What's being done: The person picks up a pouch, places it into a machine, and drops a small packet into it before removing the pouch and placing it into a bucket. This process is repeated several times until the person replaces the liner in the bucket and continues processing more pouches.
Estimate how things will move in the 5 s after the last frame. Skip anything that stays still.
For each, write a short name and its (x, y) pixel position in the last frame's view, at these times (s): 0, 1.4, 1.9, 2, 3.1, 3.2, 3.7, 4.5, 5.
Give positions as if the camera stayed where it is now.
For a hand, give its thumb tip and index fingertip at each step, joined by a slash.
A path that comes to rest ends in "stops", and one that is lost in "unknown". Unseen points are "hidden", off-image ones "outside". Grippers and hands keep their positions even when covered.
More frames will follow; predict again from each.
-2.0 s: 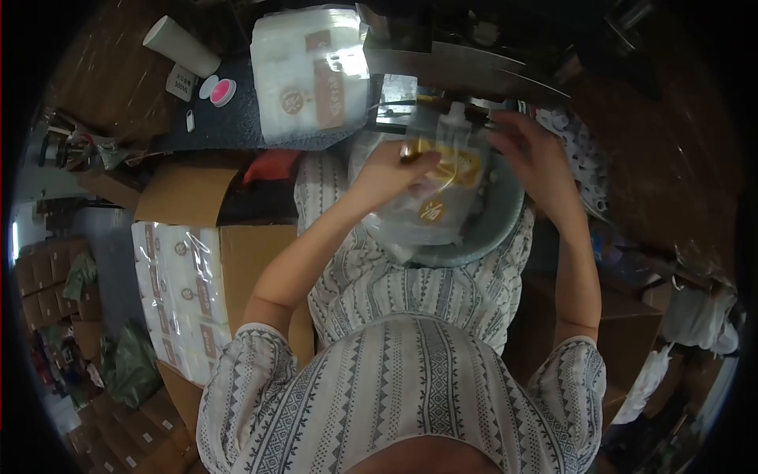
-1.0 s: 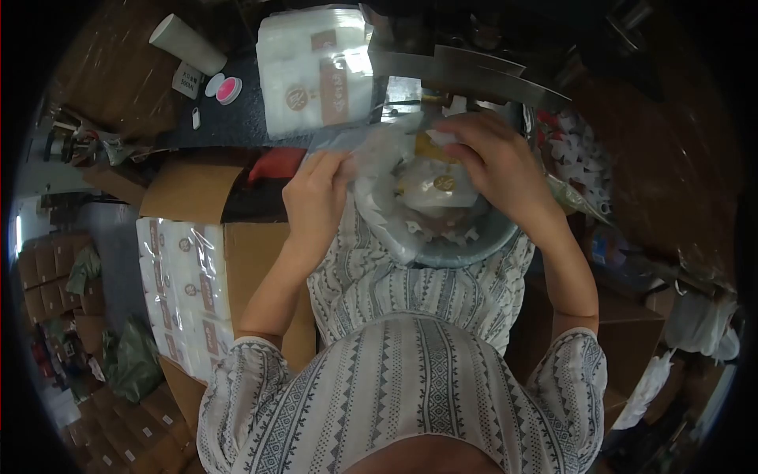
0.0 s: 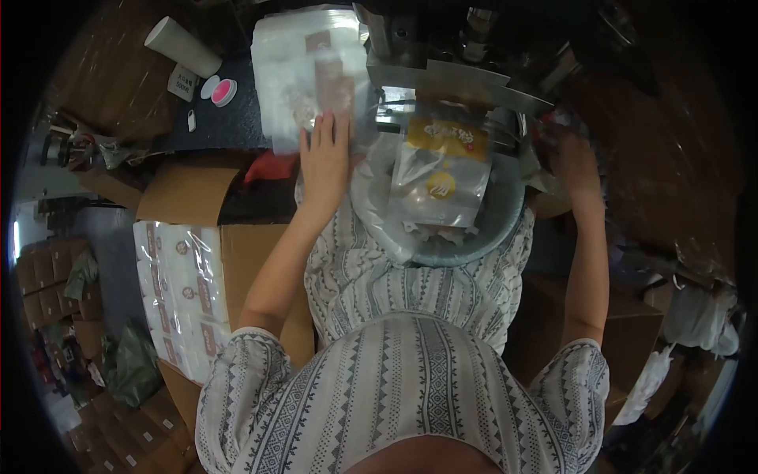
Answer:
clear pouch with yellow label: (315, 97) (441, 166) (441, 166) hidden hidden hidden hidden hidden hidden
clear pouch with yellow label: hidden (314, 107) (380, 150) (395, 164) (437, 175) (437, 175) hidden hidden hidden
clear pouch with yellow label: hidden hidden (310, 82) (310, 82) (337, 140) (359, 154) (444, 168) (439, 170) hidden
clear pouch with yellow label: hidden hidden hidden hidden (311, 78) (311, 78) (311, 78) (332, 132) (429, 190)
white plastic spout: hidden hidden hidden hidden (478, 142) (449, 142) hidden hidden hidden
white plastic spout: hidden hidden hidden hidden hidden hidden hidden (552, 135) (460, 129)
left hand: (356, 129)/(342, 122) (354, 146)/(339, 116) (373, 165)/(371, 159) (382, 168)/(379, 164) (330, 159)/(329, 149) (347, 164)/(347, 155) (437, 126)/(438, 139) (331, 154)/(327, 149) (428, 180)/(423, 186)
right hand: (550, 145)/(548, 129) (556, 157)/(556, 143) (475, 160)/(478, 136) (466, 165)/(465, 141) (487, 153)/(481, 131) (456, 151)/(452, 129) (508, 147)/(509, 125) (550, 150)/(549, 131) (472, 151)/(470, 127)

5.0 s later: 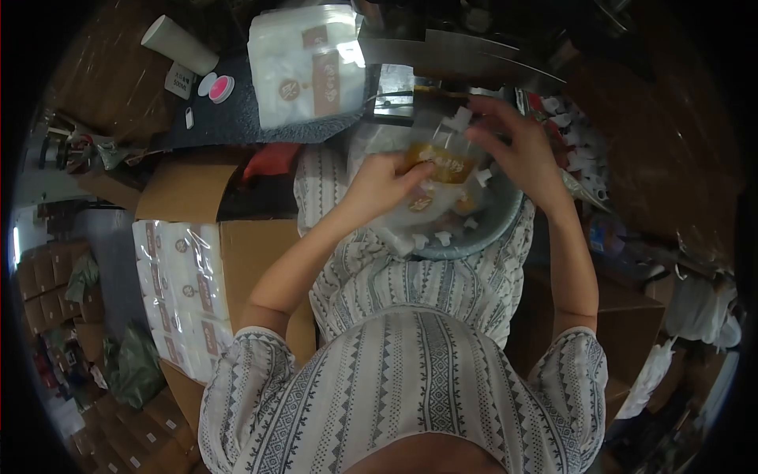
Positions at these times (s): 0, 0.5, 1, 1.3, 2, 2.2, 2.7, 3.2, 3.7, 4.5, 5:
clear pouch with yellow label: (429, 180) (441, 160) (441, 160) hidden hidden hidden hidden hidden hidden hidden hidden
clear pouch with yellow label: (307, 71) (307, 72) (345, 146) (395, 162) (440, 156) (440, 156) hidden hidden hidden hidden hidden
clear pouch with yellow label: hidden hidden (308, 70) (308, 70) (308, 75) (309, 100) (391, 158) (440, 163) (441, 161) hidden hidden
clear pouch with yellow label: hidden hidden hidden hidden hidden hidden (308, 72) (308, 72) (312, 110) (442, 159) (443, 153)
clear pouch with yellow label: hidden hidden hidden hidden hidden hidden hidden hidden hidden (306, 73) (303, 109)
white plastic spout: hidden hidden (496, 129) (440, 150) hidden hidden hidden hidden hidden hidden hidden
left hand: (428, 171)/(423, 177) (369, 92)/(335, 69) (341, 155)/(342, 149) (397, 174)/(394, 169) (355, 122)/(332, 95) (325, 143)/(317, 126) (388, 170)/(389, 162) (434, 126)/(434, 138) (328, 145)/(323, 138) (439, 119)/(442, 136) (344, 140)/(329, 119)
right hand: (471, 140)/(468, 116) (549, 127)/(554, 110) (507, 140)/(509, 126) (449, 155)/(444, 130) (546, 118)/(546, 104) (561, 129)/(557, 117) (460, 160)/(453, 135) (544, 147)/(548, 131) (545, 140)/(549, 129) (507, 144)/(505, 121) (555, 130)/(553, 119)

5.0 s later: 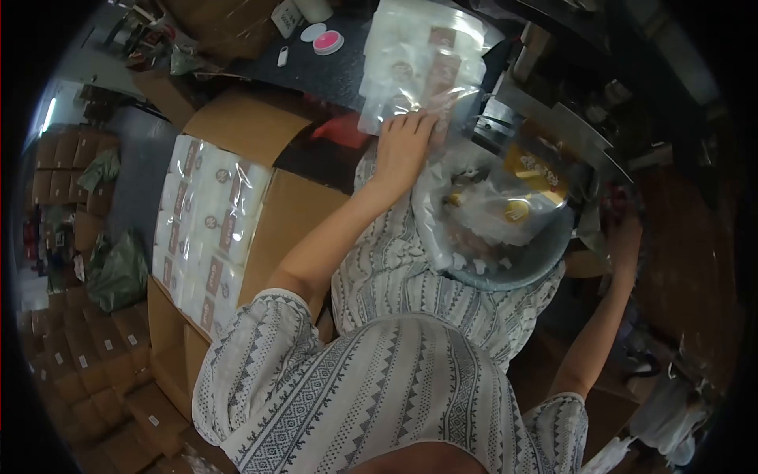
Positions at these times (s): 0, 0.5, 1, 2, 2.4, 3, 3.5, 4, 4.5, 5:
clear pouch with yellow label: (415, 97) (457, 156) (513, 207) (520, 195) hidden hidden hidden hidden hidden hidden
clear pouch with yellow label: hidden (434, 64) (434, 64) (427, 115) (491, 193) (503, 188) (503, 188) hidden hidden hidden
clear pouch with yellow label: hidden hidden hidden hidden (441, 65) (441, 65) (444, 101) (503, 178) (500, 204) (518, 202)
white plastic spout: hidden (566, 193) (547, 156) hidden hidden hidden hidden hidden hidden hidden
left hand: (438, 143)/(432, 118) (456, 169)/(454, 163) (514, 188)/(507, 190) (425, 143)/(425, 138) (492, 200)/(493, 194) (473, 108)/(461, 86) (423, 136)/(427, 125) (473, 186)/(476, 180) (492, 209)/(491, 201) (532, 161)/(527, 169)
right hand: (614, 210)/(616, 200) (560, 201)/(570, 182) (565, 195)/(580, 172) (609, 212)/(614, 202) (542, 203)/(546, 183) (606, 232)/(610, 231) (609, 221)/(612, 207) (542, 214)/(543, 188) (544, 219)/(542, 197) (611, 212)/(619, 197)

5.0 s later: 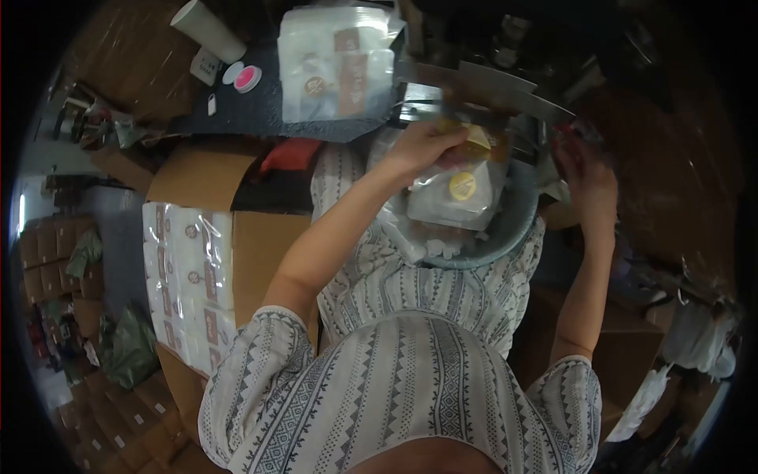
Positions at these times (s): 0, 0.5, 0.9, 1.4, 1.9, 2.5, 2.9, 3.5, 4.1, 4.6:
clear pouch with yellow label: (338, 71) (323, 107) (346, 148) (389, 179) (468, 175) (467, 173) (467, 173) hidden hidden hidden
clear pouch with yellow label: hidden hidden (334, 74) (334, 74) (334, 74) (337, 101) (410, 154) (463, 172) (463, 169) hidden
clear pouch with yellow label: hidden hidden hidden hidden hidden hidden (338, 55) (338, 55) (357, 125) (405, 168)
white plastic spout: hidden hidden hidden hidden hidden hidden hidden hidden (519, 143) (463, 157)
left hand: (464, 129)/(464, 139) (357, 143)/(354, 122) (376, 162)/(374, 155) (425, 193)/(426, 183) (462, 142)/(460, 157) (360, 129)/(351, 107) (397, 166)/(397, 161) (463, 132)/(463, 140) (356, 145)/(352, 142) (393, 175)/(393, 167)
right hand: (566, 154)/(570, 135) (575, 171)/(577, 165) (574, 163)/(576, 152) (488, 179)/(480, 161) (527, 162)/(531, 137) (573, 154)/(576, 143) (480, 165)/(479, 140) (559, 147)/(563, 132) (524, 158)/(528, 141) (477, 163)/(468, 146)

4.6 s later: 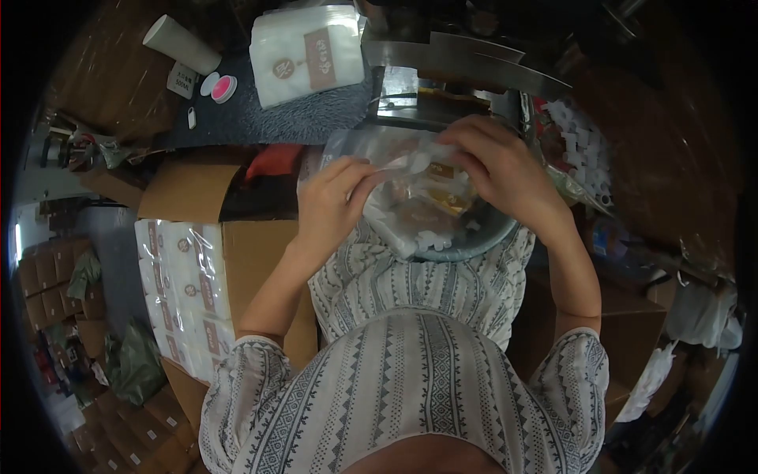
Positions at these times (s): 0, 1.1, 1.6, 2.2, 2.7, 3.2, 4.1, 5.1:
clear pouch with yellow label: (385, 166) (452, 173) hidden hidden hidden hidden hidden hidden
clear pouch with yellow label: (308, 59) (308, 59) (308, 59) (304, 92) (418, 176) (437, 192) (448, 165) (422, 290)
white plastic spout: hidden hidden hidden (561, 118) (462, 162) (467, 131) hidden hidden
left hand: (371, 175)/(370, 167) (337, 52)/(317, 28) (344, 85)/(321, 58) (330, 151)/(326, 136) (410, 192)/(408, 185) (439, 184)/(435, 187) (442, 134)/(447, 144) (404, 290)/(409, 284)
right hand: (456, 156)/(445, 139) (439, 204)/(442, 183) (493, 223)/(484, 206) (565, 140)/(562, 128) (465, 172)/(461, 149) (490, 140)/(496, 113) (411, 214)/(420, 187) (435, 203)/(455, 181)

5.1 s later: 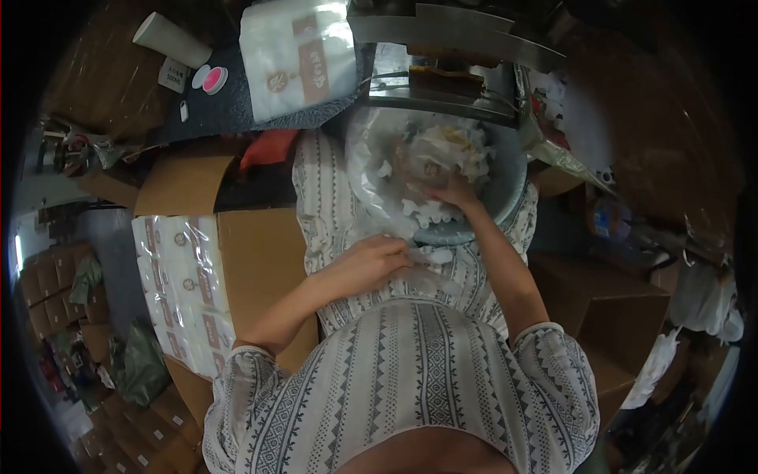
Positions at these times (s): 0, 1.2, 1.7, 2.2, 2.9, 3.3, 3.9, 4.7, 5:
clear pouch with yellow label: (420, 273) (215, 68) (222, 82) stops
translucent plastic bucket liner: (420, 172) (420, 172) (420, 172) (418, 180) (455, 206) (442, 179) (421, 168) stops
left hand: (402, 273)/(408, 267) (212, 65)/(201, 70) (261, 156)/(255, 152) (362, 175)/(348, 174) (276, 192)/(290, 181) (254, 182)/(259, 167) (446, 203)/(447, 156) (439, 170)/(458, 156) (415, 180)/(426, 167)
right hand: (433, 186)/(452, 164) (448, 181)/(439, 178) (496, 187)/(492, 182) (512, 169)/(522, 171) (508, 175)/(521, 177) (530, 185)/(532, 177) (457, 177)/(458, 172) (447, 167)/(437, 161) (465, 155)/(464, 164)

